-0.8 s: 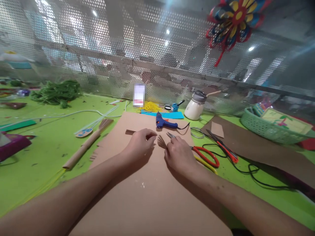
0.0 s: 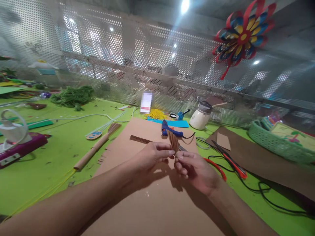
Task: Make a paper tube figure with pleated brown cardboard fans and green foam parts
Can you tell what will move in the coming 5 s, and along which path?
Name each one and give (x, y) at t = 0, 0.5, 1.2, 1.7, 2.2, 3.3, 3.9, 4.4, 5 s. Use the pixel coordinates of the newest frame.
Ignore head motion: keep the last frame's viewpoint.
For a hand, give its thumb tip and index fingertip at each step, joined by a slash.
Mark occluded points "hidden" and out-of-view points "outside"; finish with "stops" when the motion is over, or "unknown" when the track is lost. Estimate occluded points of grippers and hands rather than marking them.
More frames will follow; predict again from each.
pleated brown cardboard fan: (174, 142) (176, 144) (177, 147) (175, 151) (174, 150) (174, 157) (173, 151) (173, 151) (173, 156)
left hand: (177, 155)/(178, 156) (177, 156)/(175, 161) (178, 158)/(173, 162) (176, 160)/(173, 163) (175, 159)/(171, 159) (170, 163)/(169, 161) (170, 159)/(168, 157) (169, 159)/(168, 160) (150, 142)/(152, 141)
right hand: (177, 157)/(178, 162) (186, 151)/(185, 159) (187, 149)/(186, 156) (193, 145)/(191, 150) (193, 143)/(191, 149) (191, 144)/(189, 150) (191, 145)/(190, 152) (190, 145)/(188, 151) (189, 147)/(188, 155)

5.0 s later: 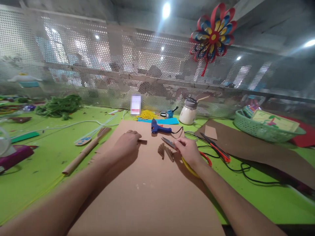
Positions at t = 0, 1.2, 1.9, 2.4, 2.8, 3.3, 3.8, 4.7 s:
pleated brown cardboard fan: (169, 154) (167, 152) (167, 148) stops
right hand: (174, 140)/(175, 148) (169, 153)/(173, 161) (169, 154)/(171, 158) (171, 150)/(174, 157) (171, 151)/(174, 159) (173, 147)/(174, 155) (175, 143)/(176, 152) (172, 144)/(172, 152)

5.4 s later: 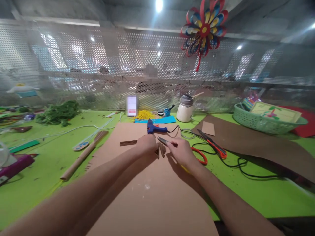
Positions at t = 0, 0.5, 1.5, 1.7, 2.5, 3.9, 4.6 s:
pleated brown cardboard fan: (157, 151) (153, 152) (161, 153) (160, 152) (154, 156) (144, 139) (142, 140)
scissors with red and yellow handles: (165, 142) (165, 142) (165, 142) (165, 142) (165, 142) (165, 142) (177, 150)
left hand: (156, 145)/(154, 142) (155, 145)/(153, 143) (163, 151)/(161, 150) (163, 158)/(161, 160) (158, 154)/(161, 147) (148, 139)/(151, 141) (146, 139)/(146, 142)
right hand: (168, 143)/(168, 150) (168, 143)/(169, 150) (167, 146)/(168, 153) (167, 147)/(168, 153) (162, 153)/(158, 147) (181, 128)/(179, 133) (198, 156)/(194, 150)

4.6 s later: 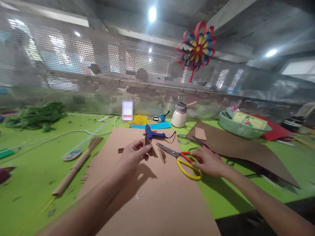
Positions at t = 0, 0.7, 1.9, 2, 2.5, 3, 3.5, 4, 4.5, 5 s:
pleated brown cardboard fan: (150, 147) (139, 138) (137, 137) (137, 138) (139, 139) stops
scissors with red and yellow handles: (178, 155) (181, 152) (172, 165) (171, 166) (170, 167) (172, 169) stops
left hand: (153, 146)/(152, 149) (140, 136)/(142, 137) (142, 136)/(143, 140) (142, 137)/(142, 140) (143, 137)/(142, 141) (144, 137)/(142, 142) stops
right hand: (195, 161)/(191, 155) (190, 166)/(179, 152) (169, 178)/(167, 172) (168, 176)/(168, 172) (168, 175)/(168, 174) stops

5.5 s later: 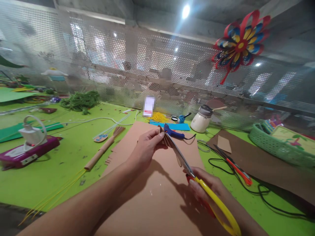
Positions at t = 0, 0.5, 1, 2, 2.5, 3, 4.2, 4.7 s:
pleated brown cardboard fan: (165, 138) (165, 138) (165, 138) (166, 141) (167, 141) (167, 141) (169, 142) (169, 143)
scissors with red and yellow handles: (191, 174) (191, 174) (191, 174) (189, 172) (188, 173) (188, 171) (187, 167) (187, 165)
left hand: (168, 134)/(169, 141) (167, 134)/(168, 141) (168, 134)/(169, 141) (168, 136)/(170, 144) (168, 137)/(171, 143) (169, 137)/(174, 143) (172, 139)/(175, 145) (173, 139)/(176, 144)
right hand: (187, 178)/(183, 177) (188, 180)/(183, 176) (190, 180)/(183, 175) (186, 178)/(181, 171) (185, 180)/(181, 172) (186, 176)/(179, 170) (185, 175)/(182, 166) (185, 176)/(185, 162)

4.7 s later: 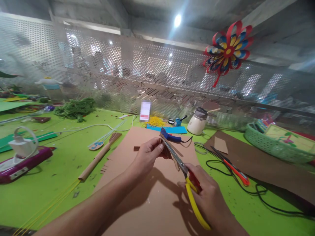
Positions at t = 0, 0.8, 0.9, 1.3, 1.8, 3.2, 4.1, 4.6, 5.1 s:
pleated brown cardboard fan: (165, 148) (167, 151) (167, 151) (167, 152) (167, 152) (181, 162) (173, 153) (172, 157) (172, 160)
scissors with red and yellow handles: (185, 170) (185, 170) (185, 170) (186, 170) (200, 161) (221, 175) stops
left hand: (169, 144)/(172, 149) (169, 147)/(172, 152) (169, 146)/(172, 152) (169, 147)/(171, 153) (168, 146)/(170, 147) (177, 163)/(175, 172) (166, 160)/(165, 164) (172, 165)/(166, 171) (172, 164)/(166, 169)
right hand: (183, 181)/(183, 166) (182, 182)/(183, 167) (182, 182)/(182, 168) (183, 182)/(183, 169) (201, 171)/(199, 161) (190, 159)/(186, 161) (188, 159)/(186, 167) (195, 154)/(193, 160) (190, 157)/(189, 161)

